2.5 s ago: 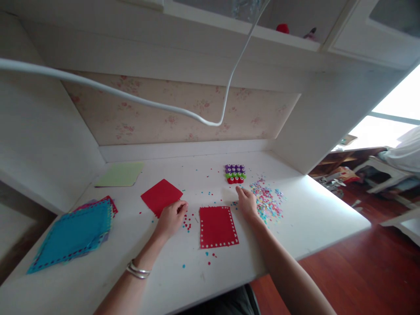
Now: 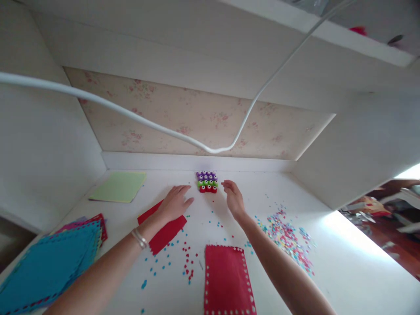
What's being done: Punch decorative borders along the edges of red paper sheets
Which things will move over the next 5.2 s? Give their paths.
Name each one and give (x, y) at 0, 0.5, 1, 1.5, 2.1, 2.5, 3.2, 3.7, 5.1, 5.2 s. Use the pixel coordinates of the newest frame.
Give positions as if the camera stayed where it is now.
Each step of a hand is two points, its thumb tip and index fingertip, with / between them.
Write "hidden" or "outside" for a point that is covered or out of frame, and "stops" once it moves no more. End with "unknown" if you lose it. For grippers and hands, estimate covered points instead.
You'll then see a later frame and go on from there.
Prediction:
red paper sheet with punched border: (228, 280) (228, 280) (228, 280) (228, 280) (228, 280) (226, 272) (191, 223) (142, 201) (139, 213) (141, 214)
left hand: (191, 200)/(192, 191) (165, 271)/(165, 276) (165, 268)/(164, 273) (165, 268)/(165, 271) (205, 267)/(207, 255) (219, 270)/(216, 245) (188, 232)/(182, 237) (135, 215)/(142, 216) (136, 230)/(136, 240) (137, 230)/(138, 239)
right hand: (227, 188)/(224, 183) (256, 255)/(254, 255) (254, 253)/(251, 253) (253, 252)/(250, 253) (256, 253)/(253, 252) (261, 294)/(253, 296) (255, 302)/(245, 302) outside outside/(187, 306) (243, 269)/(232, 253)

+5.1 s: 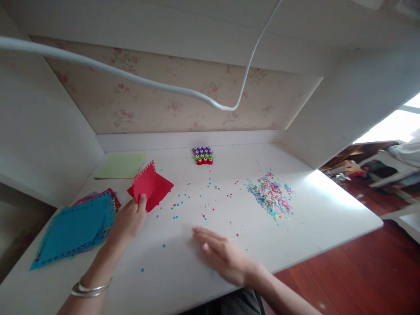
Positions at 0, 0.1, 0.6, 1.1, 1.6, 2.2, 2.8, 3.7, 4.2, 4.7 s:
red paper sheet with punched border: (144, 183) (147, 183) (166, 185) (201, 186) (198, 191) (187, 190) (185, 191) (192, 196) stops
small red craft punch: (210, 162) (210, 162) (210, 162) (210, 162) (210, 162) (210, 162) (211, 161) (216, 194) (212, 198) (211, 200)
left hand: (145, 195)/(146, 204) (146, 195)/(147, 204) (159, 192)/(161, 192) (189, 196)/(190, 191) (186, 200)/(185, 205) (186, 198)/(186, 198) (181, 198)/(180, 198) (186, 196)/(187, 193) (185, 197)/(186, 195) (184, 198)/(184, 196)
right hand: (207, 247)/(194, 236) (236, 211)/(227, 204) (225, 190)/(220, 184) (217, 184)/(217, 185) (207, 193)/(206, 189) (203, 183)/(203, 184) (210, 162)/(210, 160) (218, 190)/(213, 190) (213, 195)/(209, 193) (212, 198)/(209, 193)

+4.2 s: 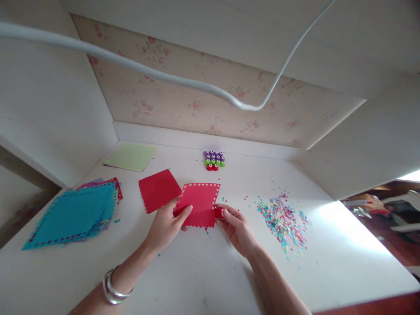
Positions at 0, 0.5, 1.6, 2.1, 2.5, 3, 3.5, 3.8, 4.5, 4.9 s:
red paper sheet with punched border: (198, 205) (199, 205) (203, 209) (203, 209) (203, 209) (203, 209) (196, 201) (195, 200) (197, 203) (193, 198)
small red craft punch: (219, 212) (218, 213) (220, 218) (220, 218) (222, 218) (224, 218) (225, 215) (234, 206) (256, 191) (251, 189)
right hand: (223, 210)/(217, 206) (221, 214)/(218, 206) (216, 221)/(210, 218) (217, 220)/(212, 217) (217, 221)/(212, 218) (218, 219)/(212, 218) (221, 218)/(216, 215) (232, 208)/(227, 197) (255, 193)/(252, 190) (249, 185)/(246, 179)

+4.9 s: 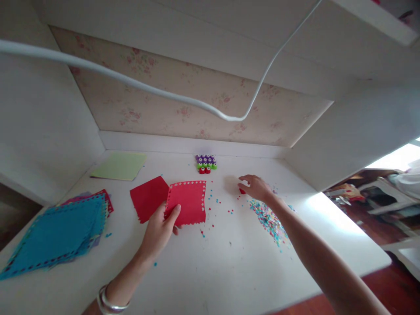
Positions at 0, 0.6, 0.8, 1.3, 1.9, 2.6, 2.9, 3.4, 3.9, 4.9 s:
red paper sheet with punched border: (186, 203) (185, 200) (185, 201) (190, 201) (191, 202) (194, 205) (194, 205) (194, 204) (194, 206) (199, 216)
small red craft punch: (207, 171) (206, 170) (206, 170) (214, 208) (215, 210) (213, 213) (213, 213) (214, 212) (214, 212) (210, 218)
left hand: (181, 206)/(179, 208) (181, 206)/(178, 205) (183, 208)/(179, 206) (185, 210)/(184, 215) (187, 211)/(185, 214) (188, 213)/(187, 217) (188, 213)/(186, 216) (188, 213)/(186, 217) (188, 213)/(187, 217) (190, 219)/(193, 219)
right hand: (240, 185)/(237, 180) (211, 173)/(204, 167) (210, 174)/(206, 170) (218, 209)/(215, 200) (218, 210)/(214, 206) (216, 213)/(213, 208) (217, 212)/(213, 208) (217, 212)/(213, 208) (218, 212)/(213, 207) (211, 221)/(207, 214)

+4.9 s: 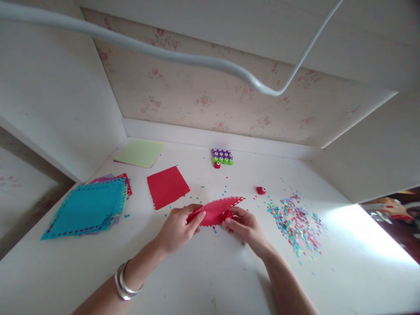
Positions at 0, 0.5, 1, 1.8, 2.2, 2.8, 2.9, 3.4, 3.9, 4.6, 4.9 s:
red paper sheet with punched border: (213, 212) (212, 203) (212, 203) (212, 203) (214, 206) (211, 203) (212, 204) (211, 204) (211, 206) (208, 201) (207, 200)
small red craft punch: (227, 216) (228, 214) (230, 214) (232, 213) (234, 215) (234, 215) (233, 215) (236, 215) (236, 215) (246, 212) (250, 208)
right hand: (226, 219)/(222, 211) (227, 221)/(223, 209) (227, 219)/(223, 209) (228, 216)/(223, 213) (228, 217)/(225, 221) (229, 218)/(225, 213) (228, 219)/(225, 214) (229, 220)/(226, 213) (229, 220)/(227, 213) (241, 212)/(237, 209) (243, 209)/(241, 204)

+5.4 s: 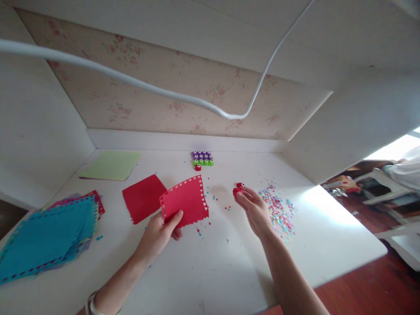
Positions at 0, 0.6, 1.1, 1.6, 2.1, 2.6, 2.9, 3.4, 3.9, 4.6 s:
small red craft punch: (198, 167) (198, 167) (198, 167) (196, 167) (201, 176) (207, 203) (205, 209) (201, 215) (202, 215) (205, 216)
right hand: (236, 195)/(236, 189) (249, 186)/(246, 183) (251, 177)/(247, 175) (207, 171)/(196, 165) (205, 179)/(205, 172) (216, 202)/(211, 196) (212, 208)/(207, 202) (207, 216)/(203, 205) (205, 219)/(202, 211) (204, 222)/(202, 222)

